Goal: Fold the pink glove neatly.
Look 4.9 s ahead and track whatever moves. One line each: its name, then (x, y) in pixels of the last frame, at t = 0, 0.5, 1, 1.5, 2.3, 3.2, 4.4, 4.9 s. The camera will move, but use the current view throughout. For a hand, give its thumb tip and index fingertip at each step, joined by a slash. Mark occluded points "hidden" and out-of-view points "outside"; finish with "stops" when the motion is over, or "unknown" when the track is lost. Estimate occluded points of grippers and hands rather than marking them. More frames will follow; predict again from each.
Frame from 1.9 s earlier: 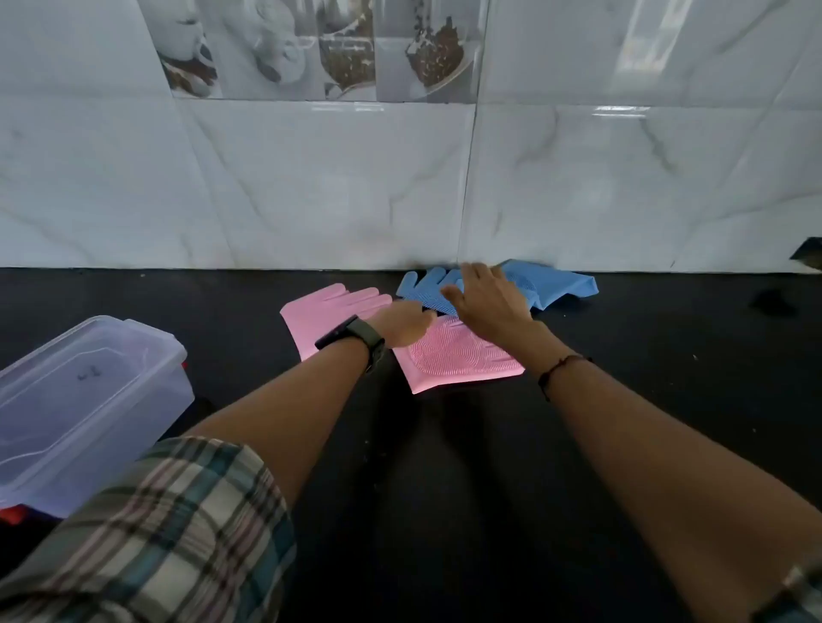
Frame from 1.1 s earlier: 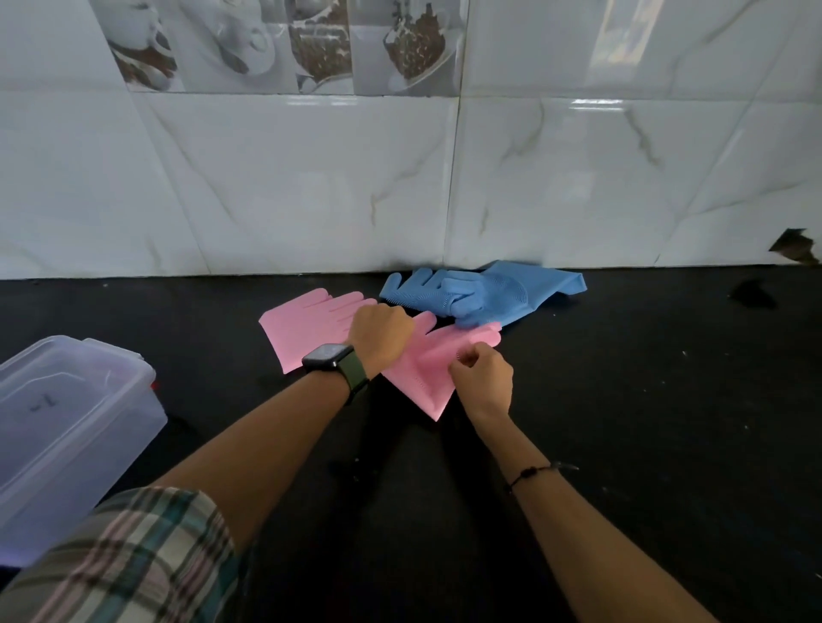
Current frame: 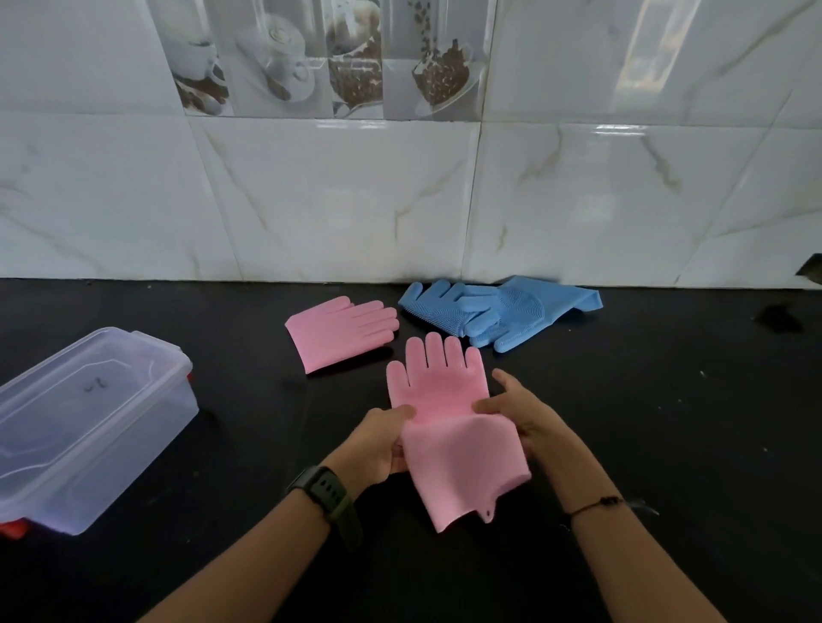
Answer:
pink rubber glove: (452, 430) (458, 451) (479, 538) (479, 538) (479, 538) (479, 538) (479, 538) (466, 453)
pink rubber glove: (339, 331) (339, 331) (333, 324) (364, 317) (454, 389) (475, 429) (473, 440) (469, 445)
left hand: (412, 418)/(415, 423) (419, 452)/(418, 401) (353, 351)/(354, 332) (353, 304)/(356, 332) (433, 303)/(425, 307) (418, 362)/(399, 362) (401, 367)/(396, 373) (411, 395)/(404, 360)
right hand: (470, 411)/(490, 370) (476, 449)/(466, 414) (462, 422)/(467, 400) (405, 400)/(416, 366) (475, 406)/(453, 393) (505, 435)/(499, 402) (508, 447)/(490, 407) (527, 482)/(508, 438)

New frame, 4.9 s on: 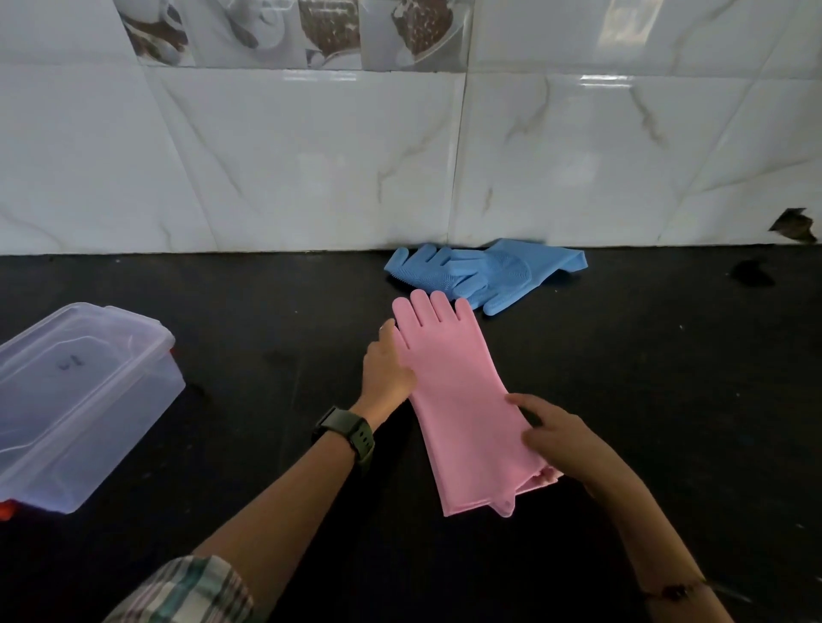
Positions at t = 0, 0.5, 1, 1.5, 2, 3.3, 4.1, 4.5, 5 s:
pink rubber glove: (462, 411) (461, 413) (454, 412) (448, 409) (370, 409) (350, 378) (352, 362) (353, 360) (344, 322)
pink rubber glove: (462, 405) (459, 406) (453, 406) (447, 403) (368, 403) (350, 376) (352, 359) (352, 358) (344, 323)
left hand: (403, 360)/(394, 326) (398, 357)/(402, 322) (408, 372)/(412, 354) (393, 361)/(389, 353) (299, 350)/(299, 350) (311, 403)/(318, 407) (314, 376)/(311, 344) (316, 395)/(335, 371) (295, 324)/(309, 331)
right hand: (519, 436)/(500, 397) (531, 465)/(533, 408) (462, 354)/(469, 352) (462, 338)/(464, 342) (375, 307)/(390, 318) (419, 450)/(390, 422) (394, 370)/(397, 335) (416, 357)/(382, 321) (377, 328)/(390, 341)

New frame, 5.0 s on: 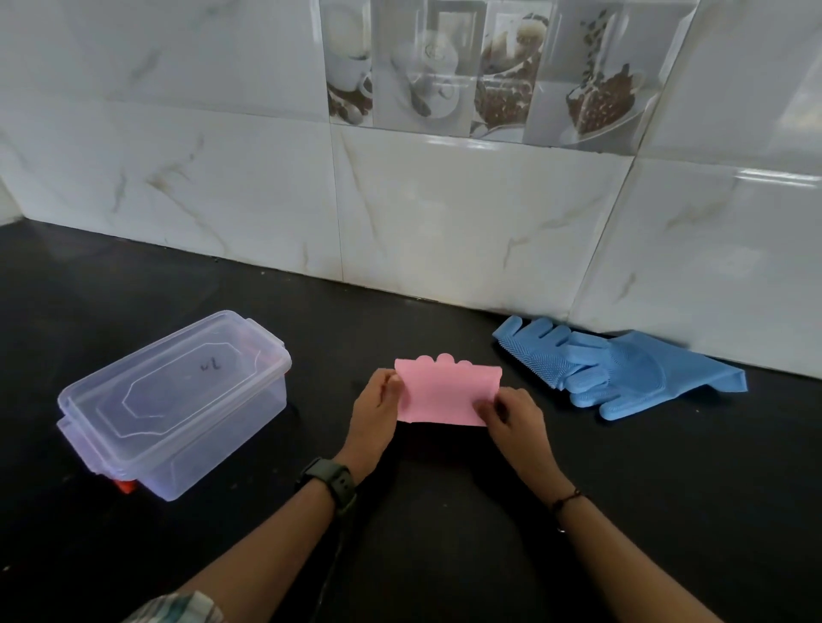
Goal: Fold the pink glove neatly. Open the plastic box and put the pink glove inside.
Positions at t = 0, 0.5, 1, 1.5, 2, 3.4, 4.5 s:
pink rubber glove: (447, 392) (447, 377) (555, 439) (576, 473) stops
pink rubber glove: (447, 392) (447, 377) (555, 439) (576, 473) stops
clear plastic box: (187, 421) (187, 421) (187, 421) (187, 421) (201, 418) (342, 385) (342, 385)
clear plastic box lid: (173, 389) (173, 389) (173, 389) (173, 389) (168, 381) (348, 503) (344, 524)
left hand: (397, 376)/(408, 387) (420, 376)/(385, 379) (499, 421)/(499, 417) (341, 353)/(312, 340) (111, 449)/(97, 452) (209, 463)/(235, 458) (552, 456)/(541, 456)
right hand: (476, 402)/(487, 420) (484, 369)/(501, 379) (589, 426)/(585, 464) (446, 337)/(470, 335) (248, 342)/(262, 351) (446, 471)/(425, 462) (598, 471)/(603, 475)

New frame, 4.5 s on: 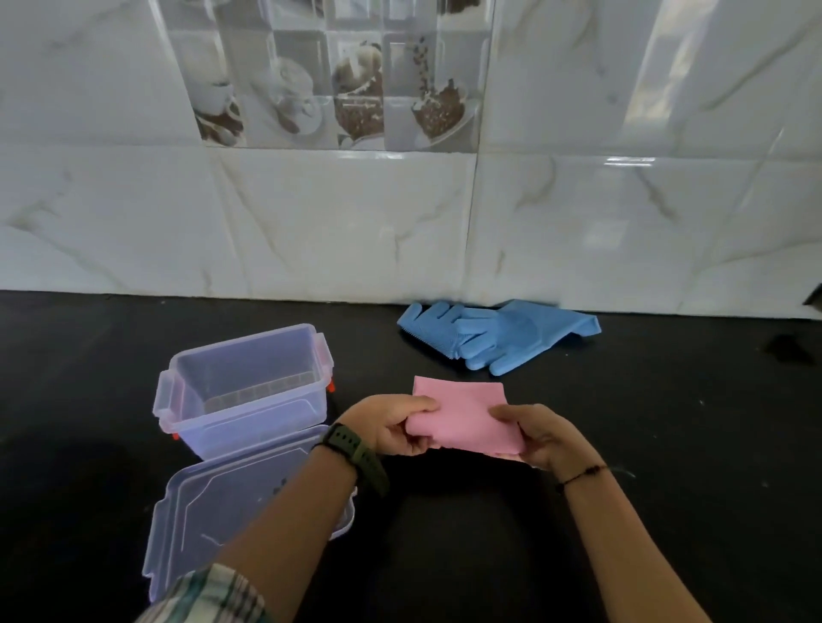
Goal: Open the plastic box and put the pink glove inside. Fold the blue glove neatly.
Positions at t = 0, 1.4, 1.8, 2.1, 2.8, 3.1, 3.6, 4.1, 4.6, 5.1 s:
pink rubber glove: (462, 415) (257, 383) stops
pink rubber glove: (462, 415) (257, 383) stops
blue rubber glove: (434, 326) (434, 326) (434, 326) (438, 320) (452, 303) (439, 296) (435, 393) stops
left hand: (443, 411)/(437, 414) (247, 348)/(244, 341) (420, 326)/(421, 323) (414, 342)/(411, 337) (423, 280)/(422, 277) (413, 244)/(408, 258) (401, 400)/(412, 388) (438, 390)/(454, 381) (505, 390)/(511, 394) (479, 330)/(481, 321)
right hand: (482, 415)/(493, 420) (292, 326)/(299, 343) (454, 319)/(457, 323) (450, 336)/(467, 342) (482, 317)/(483, 325) (493, 260)/(491, 274) (464, 387)/(455, 363) (534, 370)/(514, 353) (529, 304)/(527, 311) (538, 280)/(533, 290)

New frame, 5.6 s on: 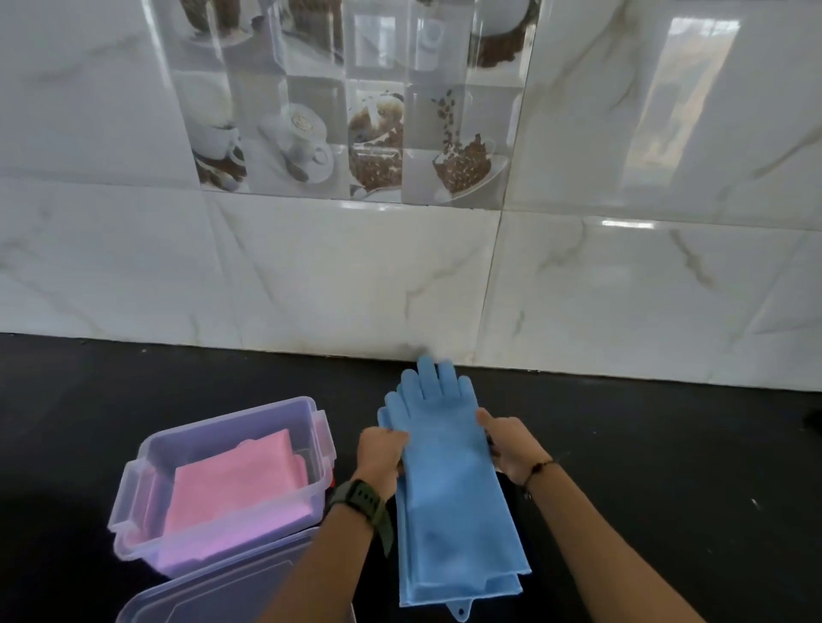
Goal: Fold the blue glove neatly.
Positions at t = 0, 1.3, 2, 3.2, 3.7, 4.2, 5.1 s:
blue rubber glove: (450, 591) (442, 493) (443, 502) (441, 506) (440, 511) (441, 511) (437, 452)
blue rubber glove: (452, 478) (445, 504) (447, 511) (441, 508) (439, 512) (441, 508) (437, 452)
left hand: (407, 446)/(411, 442) (402, 500)/(398, 481) (406, 509)/(394, 485) (402, 553)/(391, 540) (390, 598)/(389, 614) (378, 561)/(412, 547) (398, 481)/(387, 449)
right hand: (473, 416)/(464, 432) (494, 516)/(501, 470) (498, 548)/(492, 513) (477, 554)/(489, 555) (502, 584)/(508, 591) (538, 584)/(487, 565) (482, 450)/(486, 444)

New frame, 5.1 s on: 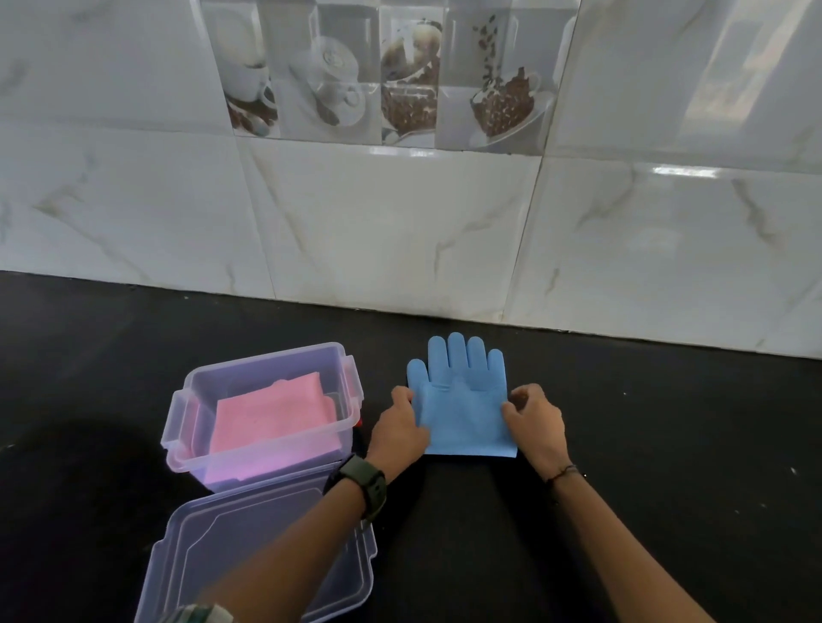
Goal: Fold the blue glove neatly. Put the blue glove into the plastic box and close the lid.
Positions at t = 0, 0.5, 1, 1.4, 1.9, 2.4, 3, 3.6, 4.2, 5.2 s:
blue rubber glove: (461, 402) (465, 400) (466, 390) (465, 397) (462, 398) (477, 407) (336, 425) (270, 388) (251, 408) (252, 411)
blue rubber glove: (461, 402) (465, 400) (466, 390) (465, 397) (462, 398) (477, 407) (336, 425) (270, 388) (251, 408) (252, 411)
clear plastic box lid: (250, 552) (250, 552) (250, 552) (250, 552) (250, 552) (250, 552) (250, 552) (250, 552) (250, 552) (272, 552)
left hand: (422, 426)/(412, 397) (428, 431)/(441, 403) (432, 400)/(438, 396) (417, 381)/(424, 408) (437, 406)/(399, 414) (464, 396)/(452, 401) (305, 424)/(307, 423) (231, 392)/(209, 380) (187, 429)/(203, 399) (108, 594)/(119, 610)
right hand: (506, 403)/(511, 398) (513, 405)/(518, 382) (502, 423)/(480, 398) (506, 387)/(511, 382) (512, 392)/(523, 393) (501, 404)/(509, 414) (390, 409)/(385, 422) (306, 373)/(319, 341) (301, 373)/(305, 352) (388, 501)/(361, 502)

